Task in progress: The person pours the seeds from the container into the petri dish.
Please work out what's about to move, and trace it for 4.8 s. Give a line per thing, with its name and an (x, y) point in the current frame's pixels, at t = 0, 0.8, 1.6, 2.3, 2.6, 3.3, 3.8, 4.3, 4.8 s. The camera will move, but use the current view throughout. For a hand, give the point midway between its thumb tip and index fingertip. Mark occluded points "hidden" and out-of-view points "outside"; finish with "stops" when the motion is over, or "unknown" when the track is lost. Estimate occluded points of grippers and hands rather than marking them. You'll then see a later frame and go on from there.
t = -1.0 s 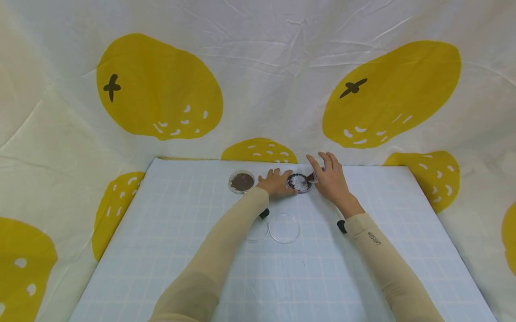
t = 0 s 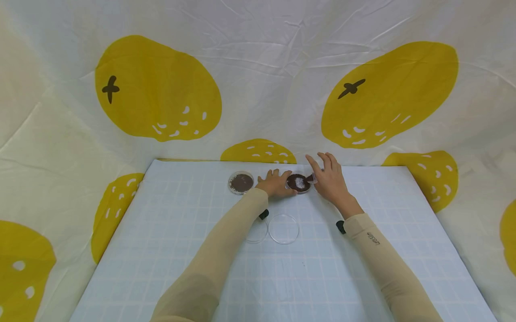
clear plastic seed container: (317, 172) (318, 171) (338, 181) (365, 192) (368, 198) (371, 200) stops
right hand: (313, 169) (320, 170) (343, 175) (371, 189) (375, 196) (380, 197) (383, 180) (340, 172) (327, 181)

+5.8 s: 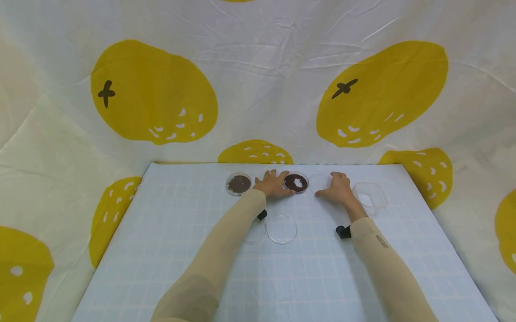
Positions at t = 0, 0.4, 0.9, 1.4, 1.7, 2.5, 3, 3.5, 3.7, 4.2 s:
clear petri dish lid: (322, 183) (323, 183) (319, 180) (315, 174) (309, 174) (295, 179) stops
right hand: (325, 184) (324, 183) (318, 180) (309, 174) (304, 174) (294, 176) (292, 178) stops

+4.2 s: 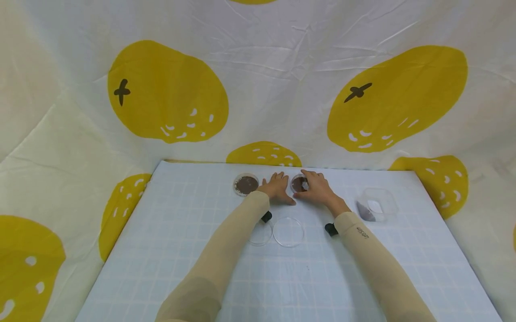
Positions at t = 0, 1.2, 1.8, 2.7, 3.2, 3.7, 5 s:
clear plastic seed container: (377, 205) (377, 205) (377, 205) (377, 205) (376, 204) (374, 202) (316, 197)
right hand: (298, 183) (323, 191) (354, 196) (387, 201) (384, 203) (381, 200) (318, 198)

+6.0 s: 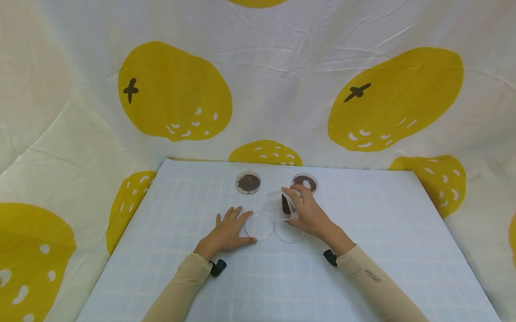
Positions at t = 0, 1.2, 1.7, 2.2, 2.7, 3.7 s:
clear plastic seed container: (280, 206) (271, 208) stops
right hand: (284, 207) (271, 208) stops

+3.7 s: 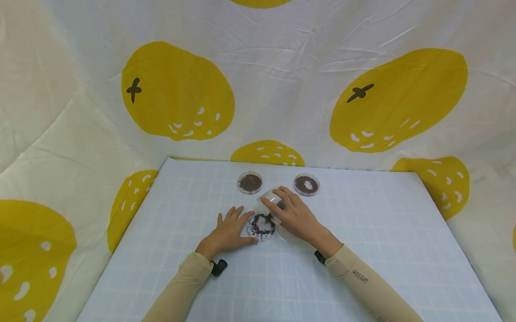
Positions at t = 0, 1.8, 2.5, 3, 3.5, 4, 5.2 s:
clear plastic seed container: (271, 207) (311, 203) (350, 205) (359, 205) stops
right hand: (270, 209) (315, 200) (356, 203) (367, 204) (370, 204) (371, 197) (315, 214)

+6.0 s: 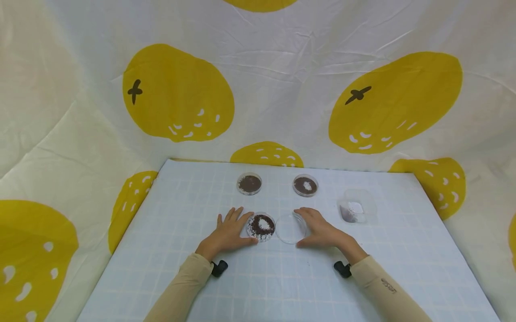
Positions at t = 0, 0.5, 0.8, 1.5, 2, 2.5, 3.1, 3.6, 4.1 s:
clear petri dish lid: (291, 228) (290, 228) (291, 227) (290, 223) (280, 220) (266, 221) (259, 224) (258, 226) hidden
right hand: (296, 230) (296, 230) (295, 229) (286, 223) (271, 220) (260, 222) (256, 224) (253, 226) unknown

